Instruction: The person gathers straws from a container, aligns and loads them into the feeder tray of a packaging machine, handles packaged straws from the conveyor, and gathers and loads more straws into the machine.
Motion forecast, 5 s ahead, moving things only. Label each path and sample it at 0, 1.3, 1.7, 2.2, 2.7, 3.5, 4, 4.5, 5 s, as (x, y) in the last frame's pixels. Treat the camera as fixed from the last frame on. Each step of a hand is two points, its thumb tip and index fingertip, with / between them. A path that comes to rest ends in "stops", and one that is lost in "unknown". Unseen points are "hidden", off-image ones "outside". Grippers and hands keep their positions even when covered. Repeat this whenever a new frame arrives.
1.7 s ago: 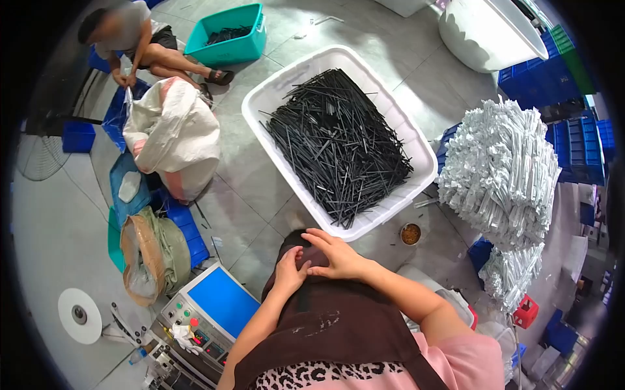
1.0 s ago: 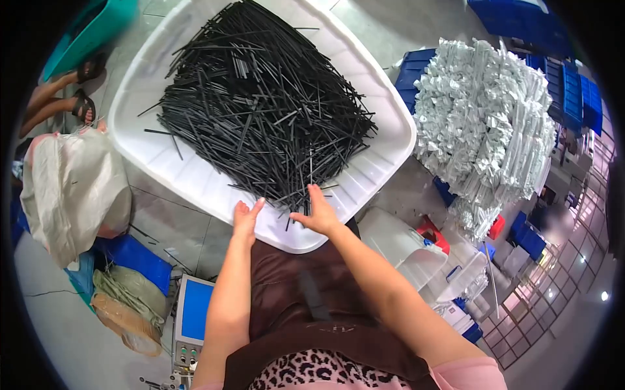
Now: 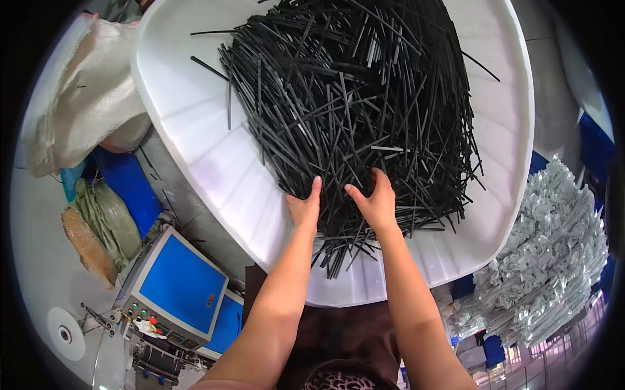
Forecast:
bundle of black straws: (332, 190) (327, 188) (329, 190) (316, 188) (334, 178) (318, 185) (351, 202) (438, 187) (382, 243)
left hand: (317, 180)/(294, 187) (321, 190)/(302, 186) (331, 201)/(310, 190) (321, 209)/(306, 199) (344, 200)/(331, 185) (339, 247)/(332, 218) (350, 260)/(344, 230) (452, 201)/(444, 177) (380, 272)/(379, 242)
right hand: (351, 187)/(379, 167) (331, 199)/(355, 168) (339, 211)/(353, 178) (337, 216)/(336, 190) (347, 214)/(354, 178) (331, 258)/(351, 199) (349, 262)/(362, 225) (439, 201)/(441, 183) (371, 277)/(379, 246)

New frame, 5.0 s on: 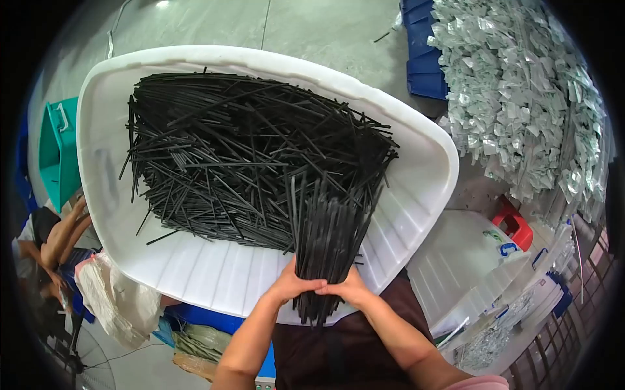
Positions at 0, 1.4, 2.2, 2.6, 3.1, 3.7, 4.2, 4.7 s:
bundle of black straws: (324, 252) (351, 297) outside outside outside outside outside outside
left hand: (324, 283)/(319, 254) (354, 334)/(343, 289) outside outside outside outside outside outside
right hand: (319, 292)/(324, 256) (367, 331)/(351, 283) unknown

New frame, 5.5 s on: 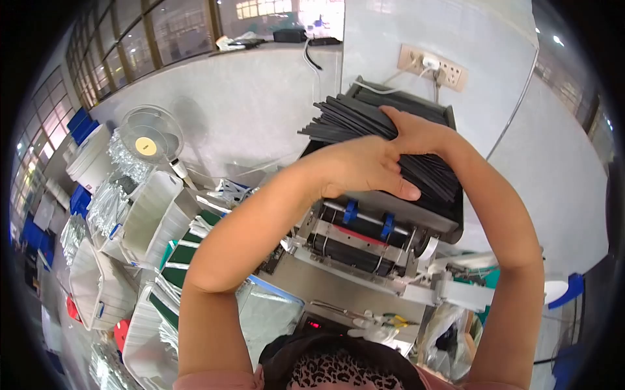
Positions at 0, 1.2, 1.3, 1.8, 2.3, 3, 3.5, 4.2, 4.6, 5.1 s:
bundle of black straws: (386, 144) (352, 155) (345, 155) (349, 153) (349, 151) (401, 166) (404, 160) (390, 149) (387, 154) (386, 159)
left hand: (413, 198)/(402, 165) (352, 120)/(333, 78) (321, 88)/(335, 85) (347, 114)/(354, 113) (343, 99)/(349, 99) (352, 199)/(382, 135) (369, 183)/(390, 129) (383, 134)/(390, 96) (385, 127)/(387, 93) (393, 121)/(380, 99)
right hand: (384, 155)/(385, 112) (383, 188)/(374, 123) (379, 188)/(372, 124) (384, 188)/(375, 127) (368, 185)/(365, 124) (374, 188)/(395, 139) (403, 177)/(423, 141) (401, 131)/(416, 106) (394, 120)/(408, 106) (408, 121)/(424, 114)

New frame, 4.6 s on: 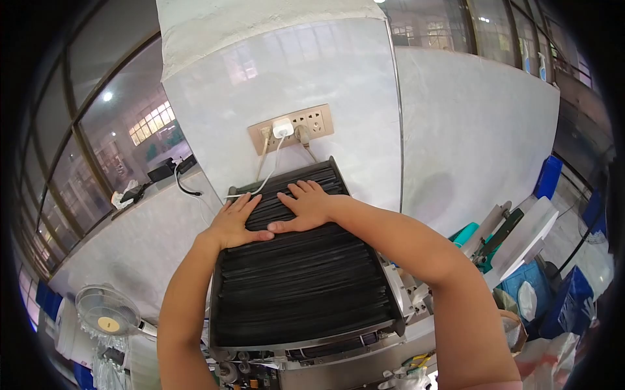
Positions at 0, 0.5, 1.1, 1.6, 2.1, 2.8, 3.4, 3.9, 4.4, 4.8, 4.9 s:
bundle of black straws: (293, 258) (295, 265) (293, 288) (291, 295) (287, 290) hidden hidden (286, 255) stops
left hand: (271, 239)/(258, 195) (274, 231)/(254, 208) (284, 326)/(253, 278) (268, 319)/(237, 284) (274, 308)/(243, 269) (300, 281)/(262, 245) (303, 276)/(270, 240) unknown
right hand: (272, 231)/(285, 193) (289, 219)/(305, 190) (318, 341)/(322, 283) (330, 348)/(314, 326) (319, 334)/(315, 280) (326, 233)/(320, 208) (316, 226)/(313, 201) unknown

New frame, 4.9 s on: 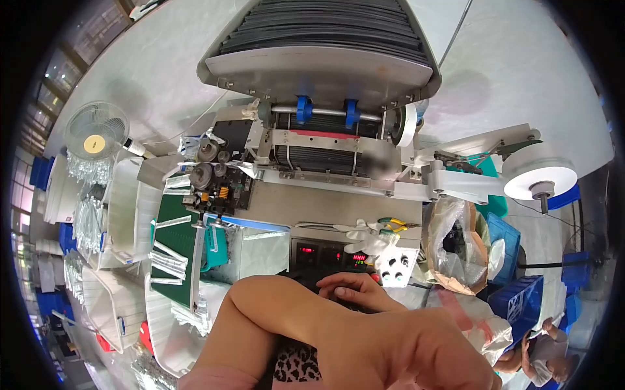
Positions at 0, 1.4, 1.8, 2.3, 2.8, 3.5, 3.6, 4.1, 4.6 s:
left hand: outside (299, 201)/(309, 183) (311, 181)/(316, 176) (317, 159)/(317, 153) (312, 150)/(315, 155) (311, 153)/(322, 160) (311, 156)/(320, 164) (314, 156)/(319, 161) (310, 151)/(322, 160)
right hand: (337, 292)/(320, 285) (301, 207)/(322, 194) (318, 194)/(342, 180) (324, 178)/(347, 166) (318, 173)/(342, 161) (338, 158)/(335, 162) (337, 158)/(333, 165) stops

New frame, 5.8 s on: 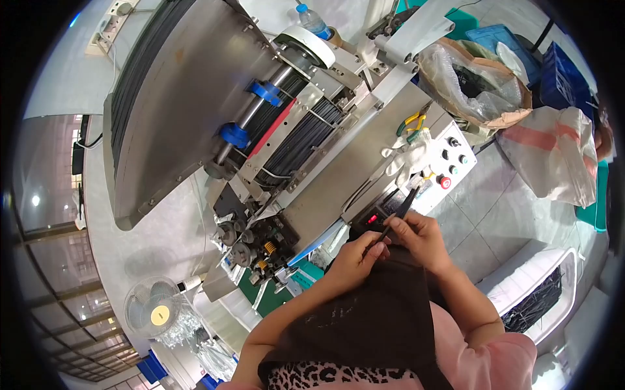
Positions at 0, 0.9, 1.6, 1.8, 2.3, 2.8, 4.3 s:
single black straw: (398, 214) (412, 205) hidden hidden hidden hidden hidden
left hand: (383, 247)/(388, 237) (386, 246)/(387, 245) (380, 241)/(381, 235) (382, 244)/(382, 238) (343, 208)/(350, 207) (320, 222)/(326, 221) (307, 156)/(305, 158)
right hand: (392, 221)/(388, 228) (409, 208)/(415, 224) (481, 121)/(484, 118) (439, 168)/(437, 163) (364, 194)/(361, 189) (420, 197)/(421, 206) (324, 128)/(319, 126)

